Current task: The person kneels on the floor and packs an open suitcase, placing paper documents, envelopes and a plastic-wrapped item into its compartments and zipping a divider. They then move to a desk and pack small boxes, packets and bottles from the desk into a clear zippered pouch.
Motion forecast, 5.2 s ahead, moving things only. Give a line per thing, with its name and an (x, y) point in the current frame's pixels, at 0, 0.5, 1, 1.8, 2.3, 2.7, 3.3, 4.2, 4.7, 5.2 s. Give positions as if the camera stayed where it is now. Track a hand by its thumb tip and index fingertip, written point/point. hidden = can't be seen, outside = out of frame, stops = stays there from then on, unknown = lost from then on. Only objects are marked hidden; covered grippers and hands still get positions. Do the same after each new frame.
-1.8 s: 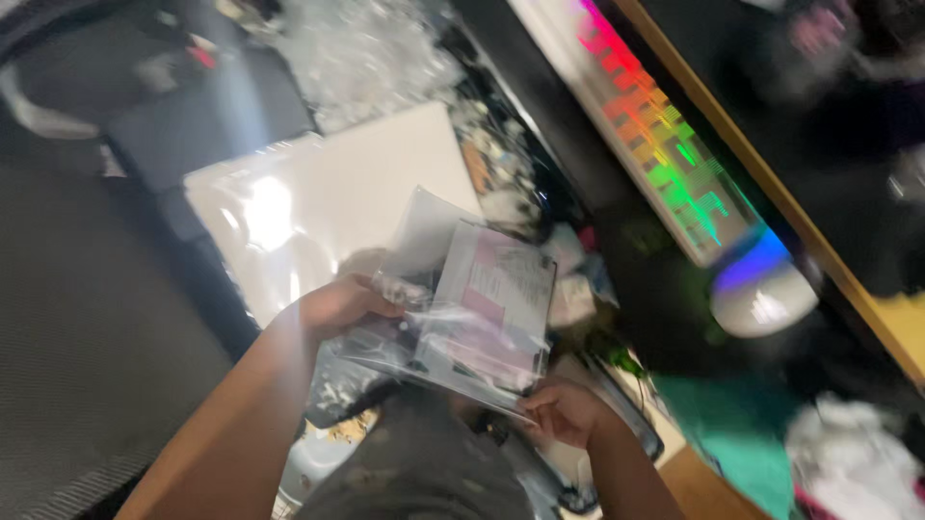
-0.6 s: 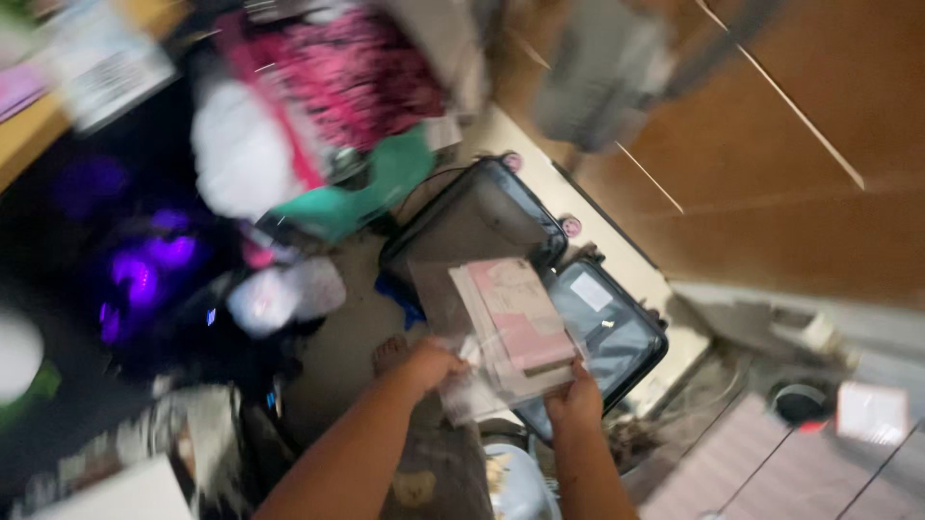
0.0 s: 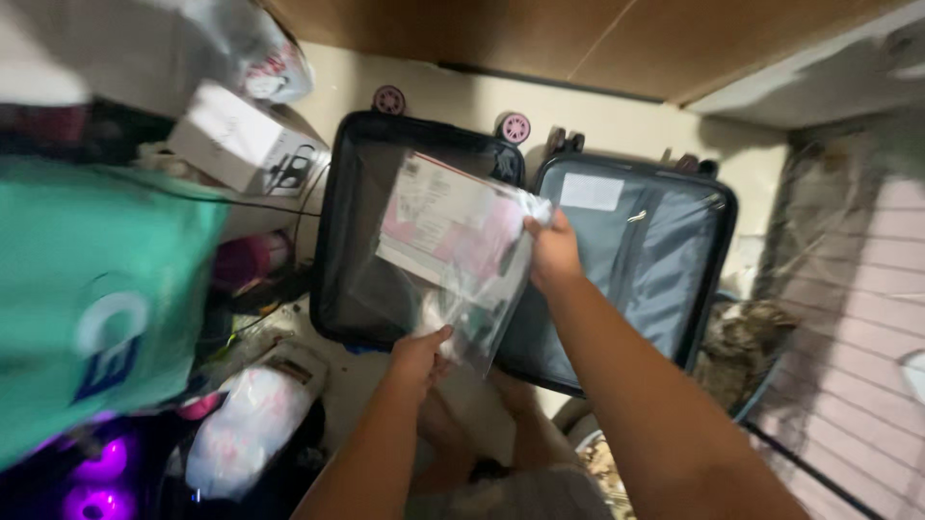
clear plastic sleeve of documents: (451, 253) (437, 256) (427, 263) (426, 240) (421, 248) (424, 259) (423, 261) (406, 257) stops
left hand: (447, 330)/(441, 347) (435, 311)/(381, 294) (407, 273)/(403, 257) (376, 245)/(358, 241) (374, 267)/(349, 245) (380, 293)/(379, 286) (401, 343)/(401, 310) (435, 464)/(419, 443) outside outside
right hand: (524, 220)/(528, 206) (489, 212)/(491, 200) (460, 210)/(469, 207) (454, 290)/(458, 243) (454, 292)/(444, 260) (452, 336)/(446, 313) (444, 350)/(441, 338) (540, 424)/(547, 408) outside outside

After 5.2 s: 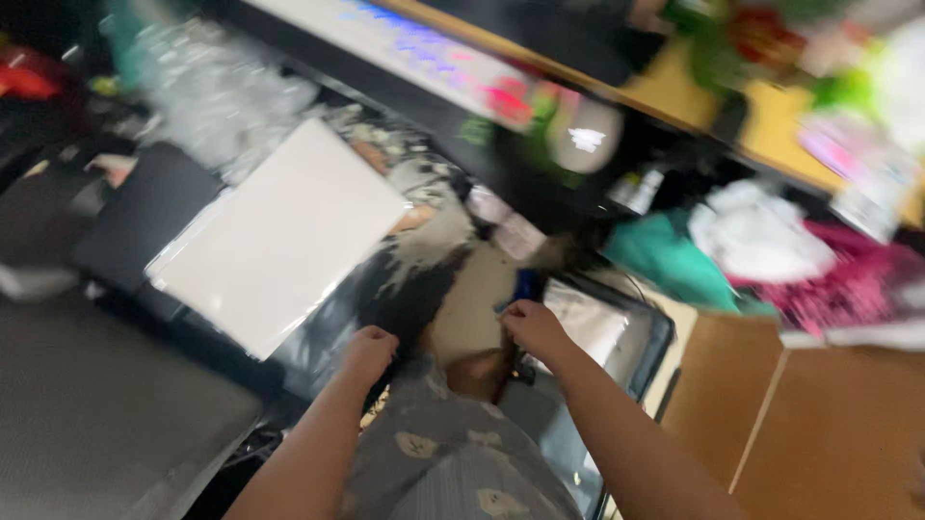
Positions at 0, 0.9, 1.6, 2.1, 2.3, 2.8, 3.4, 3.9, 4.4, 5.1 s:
clear plastic sleeve of documents: (581, 325) (581, 325) (581, 325) (581, 325) (581, 325) (581, 325) (576, 344) (585, 352) (587, 353) (596, 355)
large cream folder in plastic: (277, 235) (299, 261) (547, 339) (634, 459) (642, 487) (720, 517) (692, 422) (689, 398) (618, 354) (645, 380)
left hand: (392, 343)/(390, 346) (258, 324)/(238, 351) (491, 296)/(450, 291) (587, 390)/(556, 365) (586, 414)/(558, 390) (605, 357)/(609, 356) (604, 345)/(617, 352) (610, 346)/(618, 357) (614, 346)/(615, 355) (622, 343)/(619, 350)
right hand: (503, 321)/(506, 321) (414, 235)/(429, 222) (598, 418)/(594, 404) (613, 496)/(614, 485) (598, 495)/(599, 491) (653, 493)/(651, 491) (663, 432)/(669, 428) (664, 419)/(671, 412) (573, 368)/(573, 364) (611, 398)/(611, 395)

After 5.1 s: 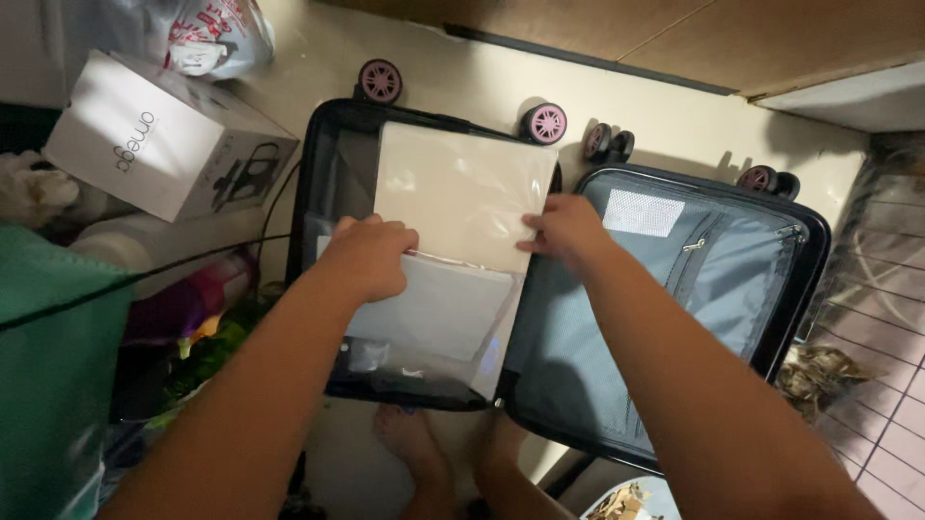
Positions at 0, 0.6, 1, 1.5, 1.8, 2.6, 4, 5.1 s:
clear plastic sleeve of documents: (426, 311) (424, 298) (423, 304) (390, 297) stops
large cream folder in plastic: (460, 205) (442, 196) (442, 191) (430, 178) stops
left hand: (387, 268)/(408, 258) (392, 253)/(412, 241) (411, 251)/(422, 222) (409, 251)/(420, 223) (409, 253)/(421, 216) outside/(552, 493) unknown
right hand: (524, 218)/(520, 214) (511, 239)/(518, 235) (508, 225)/(522, 198) (544, 169)/(543, 151) (566, 162)/(549, 160) outside unknown

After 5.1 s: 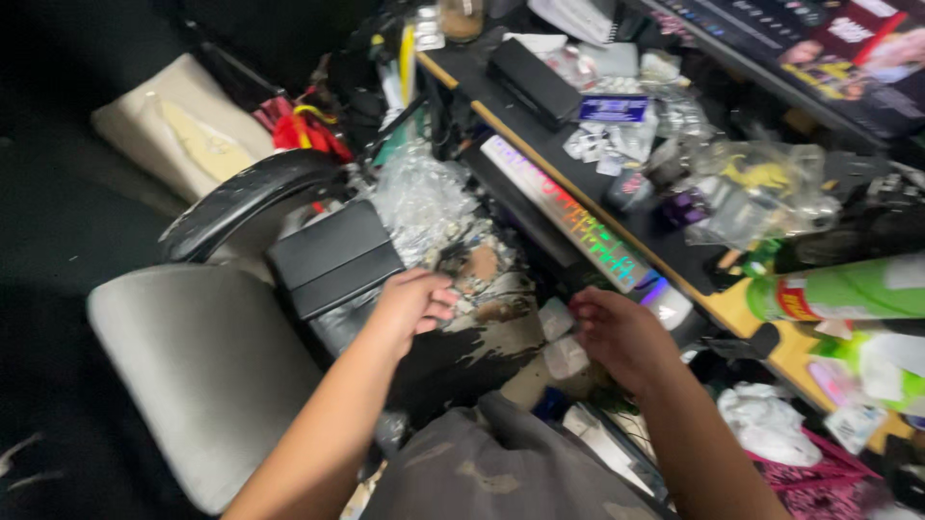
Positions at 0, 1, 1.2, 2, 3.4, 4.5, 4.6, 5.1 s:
left hand: (444, 282)/(449, 284) (717, 345)/(712, 347) (704, 339)/(698, 345) (675, 322)/(671, 328) outside outside outside outside
right hand: (594, 295)/(586, 302) (851, 413)/(835, 413) (849, 394)/(831, 393) outside outside outside outside outside

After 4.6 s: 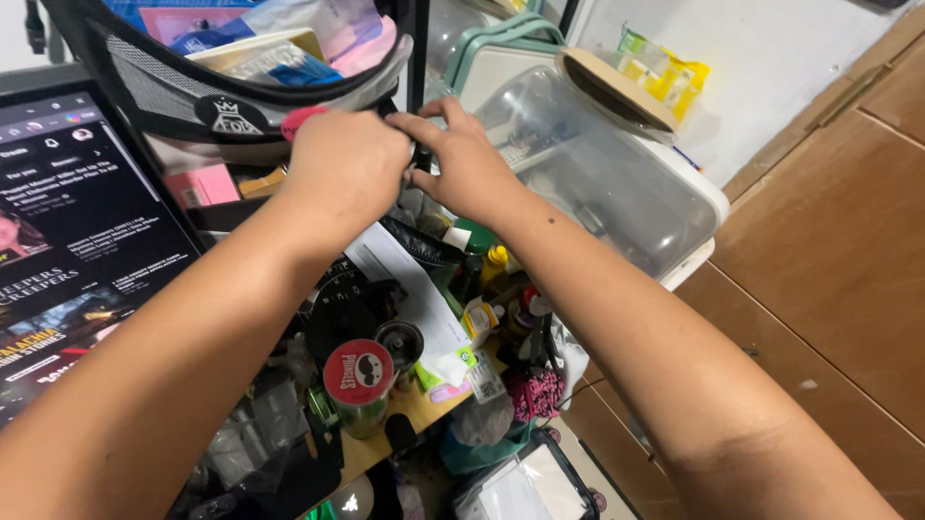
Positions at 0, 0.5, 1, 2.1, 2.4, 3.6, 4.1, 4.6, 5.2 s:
white veterinary record booklets: (397, 142) (431, 165) (541, 341) outside outside outside outside outside (492, 519)
left hand: (384, 165)/(385, 160) (376, 145)/(349, 107) (537, 328)/(525, 330) outside outside (804, 516)/(782, 501) outside outside/(486, 507) outside
right hand: (413, 181)/(399, 123) (450, 196)/(450, 190) (594, 335)/(585, 315) outside outside outside outside outside outside

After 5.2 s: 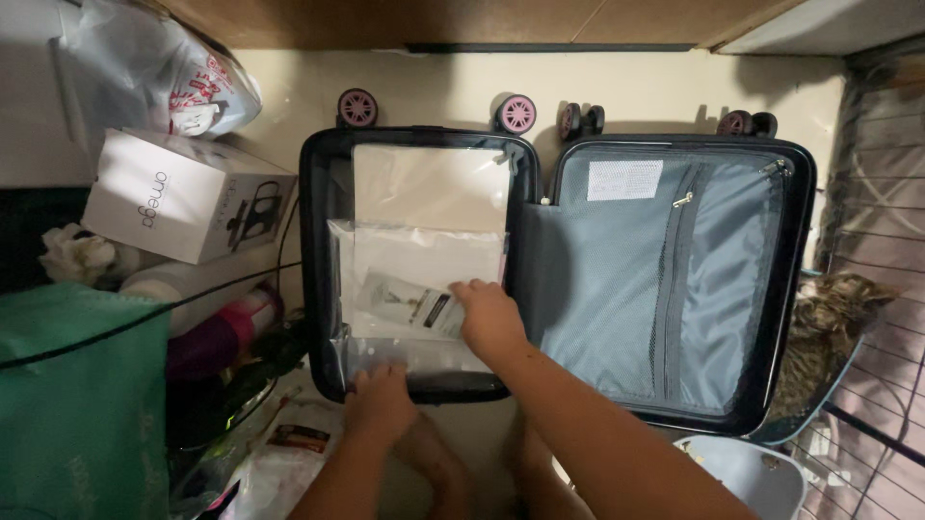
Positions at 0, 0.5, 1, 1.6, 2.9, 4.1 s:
white veterinary record booklets: (415, 305) (403, 361) (421, 349) (421, 349) (421, 349) (415, 343)
left hand: (404, 401)/(401, 373) (401, 391)/(401, 375) (390, 398)/(392, 372) outside outside (373, 366)/(368, 368)
right hand: (478, 314)/(459, 289) (452, 352)/(419, 324) (526, 361)/(502, 318) (613, 519)/(590, 512) outside (442, 384)/(445, 338)

